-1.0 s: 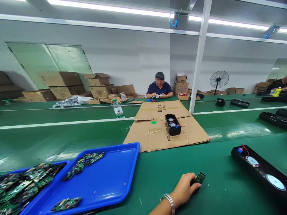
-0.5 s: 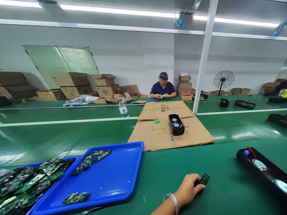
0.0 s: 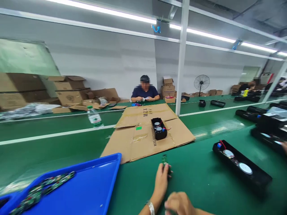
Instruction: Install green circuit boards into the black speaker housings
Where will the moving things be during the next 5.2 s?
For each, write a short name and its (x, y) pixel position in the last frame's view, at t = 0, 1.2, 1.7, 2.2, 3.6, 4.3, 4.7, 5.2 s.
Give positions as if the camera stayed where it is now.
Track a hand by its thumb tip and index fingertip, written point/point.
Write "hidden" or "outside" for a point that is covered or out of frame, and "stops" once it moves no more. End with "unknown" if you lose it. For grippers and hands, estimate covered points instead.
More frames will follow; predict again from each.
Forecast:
green circuit board: (165, 162) (155, 153) (150, 156) (144, 161) (155, 174) (157, 172) (158, 169) (163, 172)
black speaker housing: (159, 128) (170, 155) (176, 167) (186, 188) stops
left hand: (168, 164)/(169, 168) (159, 156)/(155, 162) unknown

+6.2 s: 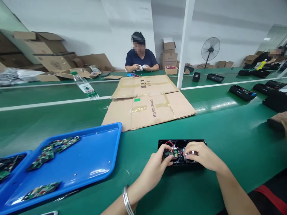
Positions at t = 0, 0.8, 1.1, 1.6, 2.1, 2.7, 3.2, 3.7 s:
left hand: (174, 154)/(173, 152) (172, 157)/(176, 152) (172, 160)/(178, 158) (173, 159)/(177, 155) (169, 154)/(171, 147) (172, 157)/(176, 150) (172, 162)/(179, 157) (172, 160)/(178, 156)
right hand: (186, 156)/(184, 159) (179, 154)/(178, 159) (179, 157)/(175, 155) (177, 157)/(173, 154) (182, 150)/(180, 152) (178, 154)/(179, 159) (178, 154)/(177, 156) (177, 155)/(175, 152)

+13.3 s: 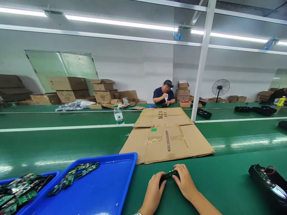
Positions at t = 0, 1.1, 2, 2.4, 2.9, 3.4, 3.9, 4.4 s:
left hand: (165, 180)/(167, 176) (164, 182)/(168, 176) (164, 183)/(167, 177) (164, 183)/(168, 178) (164, 184)/(168, 178) (165, 183)/(169, 179) (165, 185)/(168, 182) (165, 184)/(169, 182)
right hand: (175, 175)/(173, 173) (176, 176)/(173, 175) (175, 176)/(173, 175) (176, 178)/(172, 176) (175, 177)/(171, 176) (174, 181)/(173, 179) (172, 181)/(173, 181) (172, 182)/(172, 181)

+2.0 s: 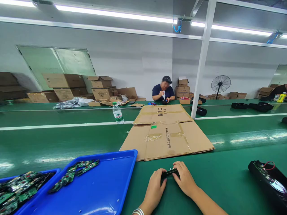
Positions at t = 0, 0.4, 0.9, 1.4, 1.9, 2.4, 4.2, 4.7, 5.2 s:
green circuit board: (170, 172) (169, 174) (170, 173) (170, 175) (169, 176) (169, 177) hidden (158, 167) (157, 166)
black speaker housing: (164, 102) (164, 102) (164, 102) (164, 102) (164, 102) (164, 102) (164, 102) (176, 137) (179, 154)
right hand: (175, 173)/(172, 172) (176, 175)/(172, 173) (175, 173)/(171, 173) (174, 177)/(172, 175) (172, 177)/(173, 177) (172, 178)/(172, 178) unknown

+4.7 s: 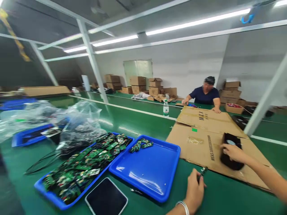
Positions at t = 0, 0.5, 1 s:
black speaker housing: (231, 151) (240, 176) outside
left hand: (202, 178)/(201, 180) (202, 177)/(202, 171) (206, 172)/(208, 174)
right hand: (228, 143)/(224, 144) (241, 185)/(241, 185) outside/(216, 212)

